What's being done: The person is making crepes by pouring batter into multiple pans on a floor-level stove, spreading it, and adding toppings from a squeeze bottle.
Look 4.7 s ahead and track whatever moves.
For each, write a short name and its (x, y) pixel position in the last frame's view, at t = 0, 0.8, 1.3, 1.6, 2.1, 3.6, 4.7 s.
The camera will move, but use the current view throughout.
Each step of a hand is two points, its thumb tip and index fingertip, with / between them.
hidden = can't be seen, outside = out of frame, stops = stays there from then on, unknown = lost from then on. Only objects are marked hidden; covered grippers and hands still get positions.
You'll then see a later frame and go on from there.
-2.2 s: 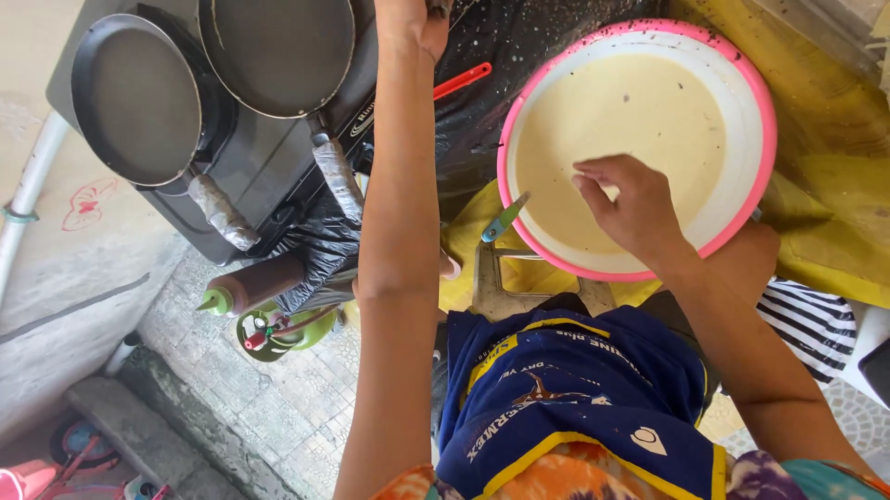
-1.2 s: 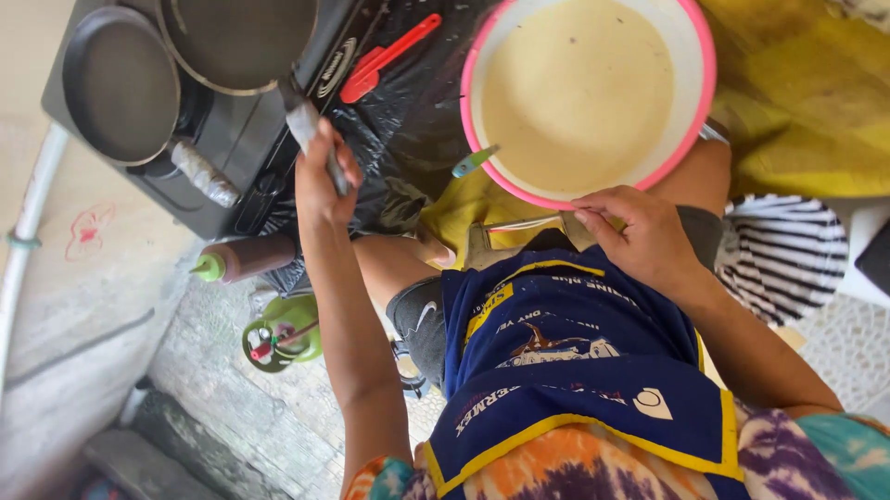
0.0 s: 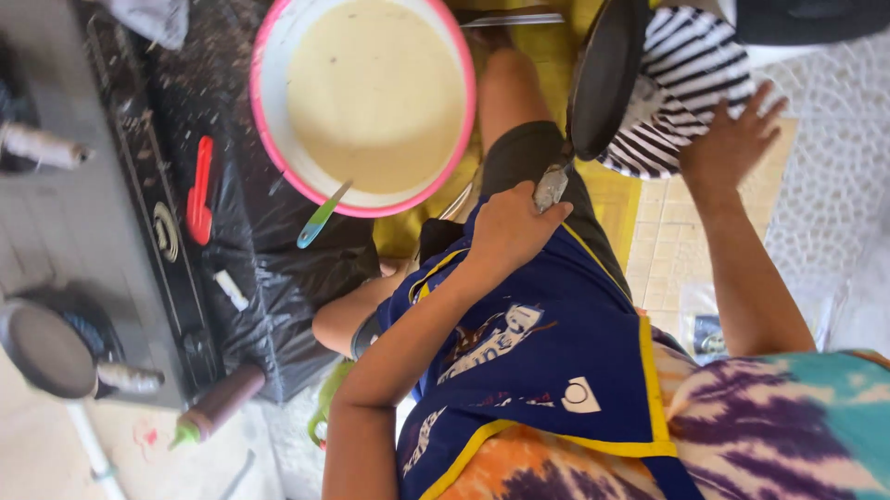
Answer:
black frying pan with wrapped handle: (606, 72) (138, 318) (205, 278) (217, 285) stops
ladle with green handle: (323, 215) (323, 227) (394, 126) (402, 60) (375, 119) (417, 45) (398, 137)
left hand: (565, 203)/(534, 216) (229, 326)/(252, 325) (183, 286)/(211, 267) (208, 328)/(252, 279) (373, 327)/(387, 326) (383, 307)/(393, 308) (455, 229)/(434, 196)
right hand: (688, 132)/(714, 93) (307, 208)/(330, 229) (425, 137)/(439, 124) (423, 74)/(419, 47) (408, 121)/(374, 103) (461, 53)/(425, 29) (445, 133)/(452, 129)

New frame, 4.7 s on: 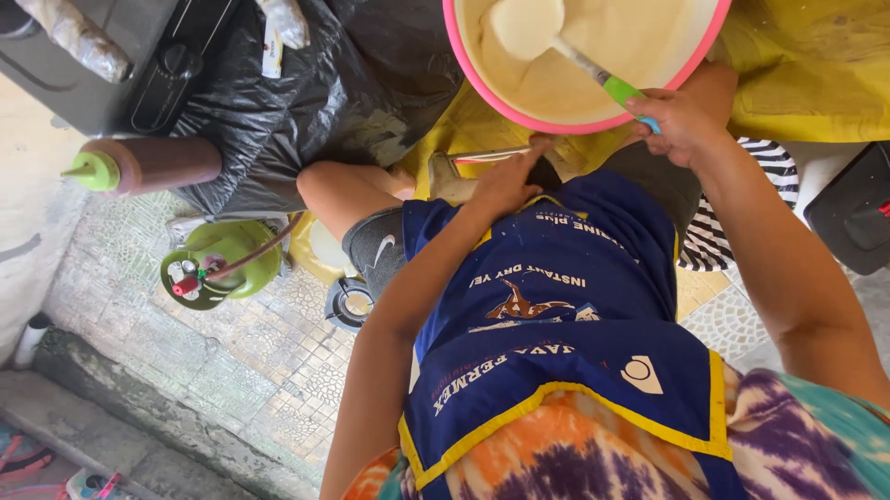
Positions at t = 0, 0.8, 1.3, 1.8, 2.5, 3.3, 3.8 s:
ladle with green handle: (584, 64) outside (594, 19) (649, 17) (596, 73) (650, 38) (596, 75)
left hand: (540, 188)/(546, 143) (530, 174)/(506, 187) (525, 173)/(502, 188) (521, 175)/(499, 164) (304, 258)/(284, 270) (345, 253)/(341, 271) (356, 258)/(361, 263)
right hand: (627, 100)/(626, 102) (647, 35)/(663, 28) (629, 62)/(627, 84) (654, 72)/(667, 60) (629, 79)/(630, 86) (679, 93)/(694, 73) (629, 98)/(649, 79)

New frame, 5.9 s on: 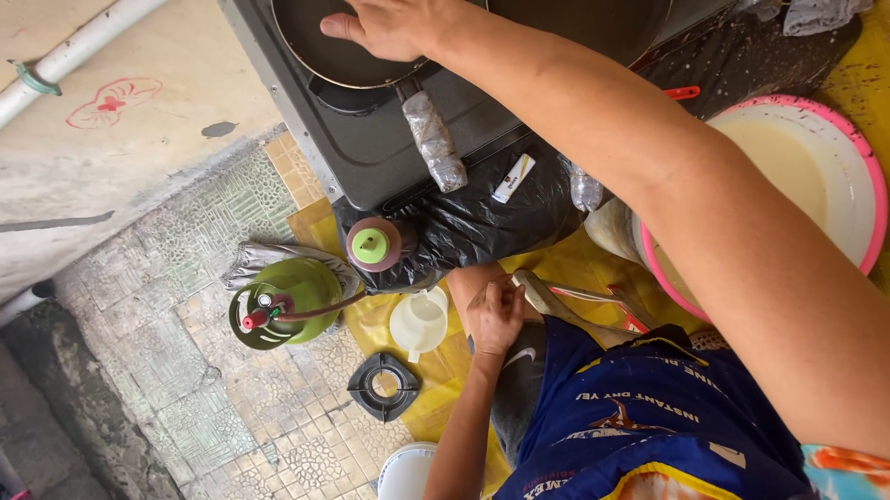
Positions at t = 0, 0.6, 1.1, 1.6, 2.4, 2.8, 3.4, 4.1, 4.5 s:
squeeze bottle with green cap: (377, 243) (377, 243) (377, 243) (377, 243) (458, 224) (482, 193) stops
small white lighter: (513, 178) (513, 178) (513, 178) (513, 178) (599, 308) (640, 370) hidden hidden hidden
left hand: (520, 287)/(508, 281) (514, 284)/(506, 280) (515, 283)/(507, 277) (493, 280)/(459, 283) (488, 229)/(436, 214) (513, 201)/(452, 186) (558, 352)/(517, 320) (612, 347)/(608, 344) (597, 330)/(587, 320)

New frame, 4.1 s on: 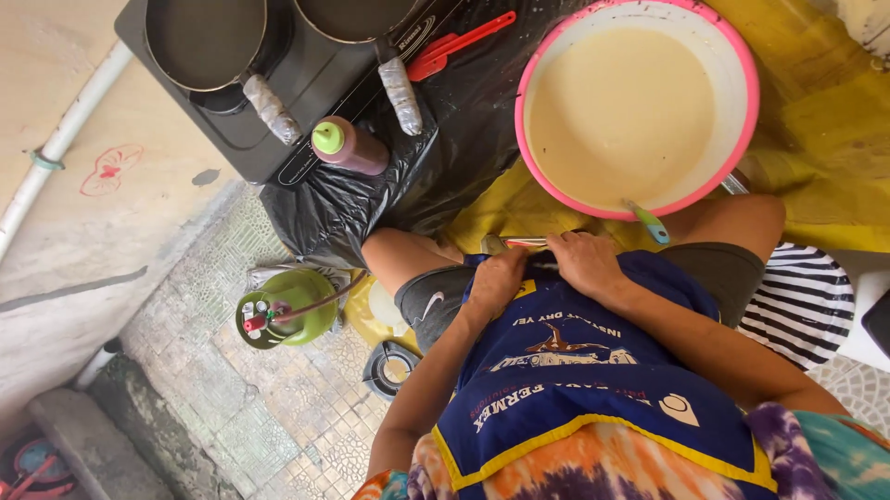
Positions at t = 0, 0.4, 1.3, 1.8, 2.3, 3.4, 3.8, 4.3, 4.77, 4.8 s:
black frying pan with wrapped handle: (356, 14) (356, 14) (356, 14) (364, 56) (242, 51) (223, 30) (215, 23) stops
black frying pan with wrapped handle: (206, 33) (206, 33) (212, 110) (124, 127) (145, 222) (330, 169) (564, 150) (611, 123) (492, 64) (455, 56)
squeeze bottle with green cap: (349, 146) (349, 146) (349, 146) (349, 146) (349, 146) (485, 148) (657, 125) (726, 211) (675, 95) (652, 81)
left hand: (525, 260)/(525, 260) (470, 234)/(469, 231) (250, 94)/(278, 114) (209, 129)/(220, 143) (298, 296)/(303, 312) (396, 288)/(396, 310) (533, 253)/(513, 264) (555, 244)/(544, 250) (483, 223)/(480, 226) (466, 224)/(464, 230)
right hand: (558, 247)/(558, 248) (542, 269)/(542, 249) (412, 123)/(427, 105) (400, 103)/(422, 88) (340, 66)/(357, 79) (457, 180)/(475, 110) (627, 166)/(656, 107) (673, 221)/(719, 176) (647, 116)/(682, 38) (618, 106)/(650, 33)

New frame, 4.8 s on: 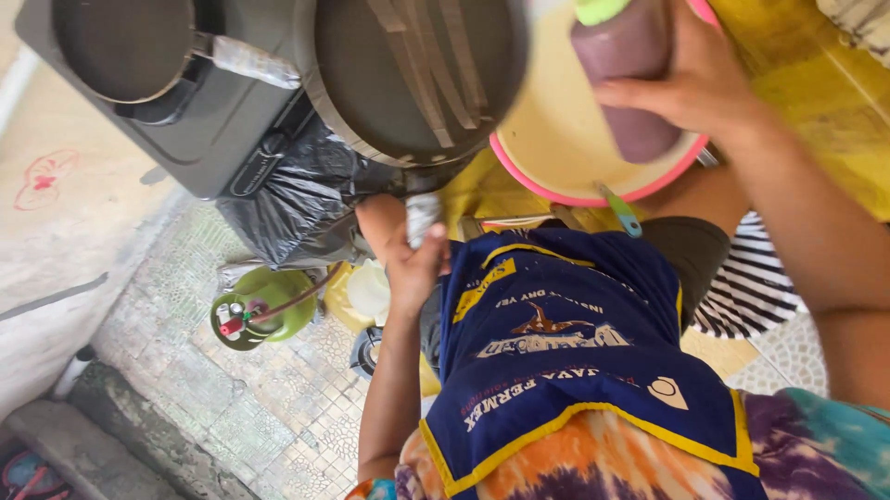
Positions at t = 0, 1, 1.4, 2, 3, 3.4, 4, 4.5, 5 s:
black frying pan with wrapped handle: (414, 62) (509, 70) (532, 92) (546, 72) (584, 74) (550, 44) (544, 38) (616, 66) (641, 77)
ladle with green handle: (620, 211) (617, 188) (625, 172) (723, 128) (705, 110) (719, 69) (707, 59) (696, 70) (709, 62)
squeeze bottle with green cap: (629, 72) (335, 101) stops
left hand: (441, 229)/(439, 233) (485, 212)/(477, 226) (499, 213)/(488, 234) (492, 174)/(462, 188) (531, 146)/(511, 174) (506, 124)/(503, 158) (535, 167)/(536, 181) (552, 129)/(550, 163) (573, 158)/(546, 187)
right hand: (594, 103)/(625, 18) (612, 195)/(641, 183) (640, 188)/(644, 192) (786, 165)/(797, 149) (773, 171)/(786, 129) (766, 133)/(783, 93) (796, 125)/(787, 82) (753, 144)/(774, 93) (752, 145)/(764, 105)

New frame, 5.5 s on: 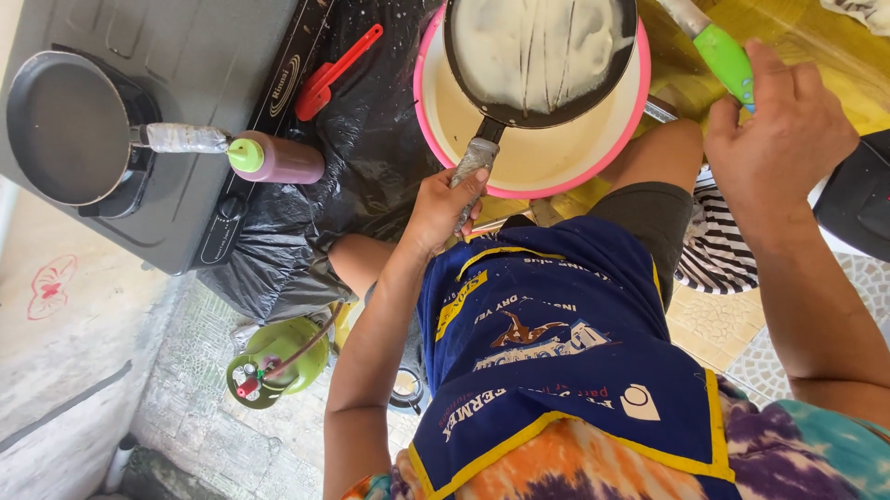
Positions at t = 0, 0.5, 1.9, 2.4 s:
black frying pan with wrapped handle: (540, 44) (475, 65) (471, 68) (510, 48)
ladle with green handle: (695, 25) (637, 79) (628, 104) (587, 163)
left hand: (486, 170)/(481, 195) (447, 168)/(416, 185) (439, 170)/(409, 183) (453, 169)/(423, 182)
right hand: (741, 104)/(756, 40) (703, 123)/(708, 98) (684, 145)/(670, 107) (607, 188)/(612, 181)

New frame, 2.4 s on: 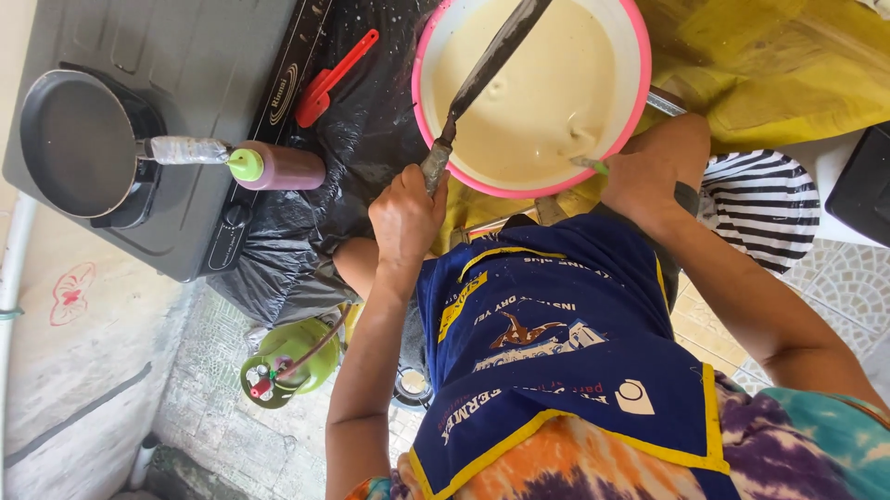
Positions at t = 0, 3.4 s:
left hand: (449, 175)/(419, 189) (477, 178)/(456, 190)
right hand: (608, 187)/(614, 179) outside

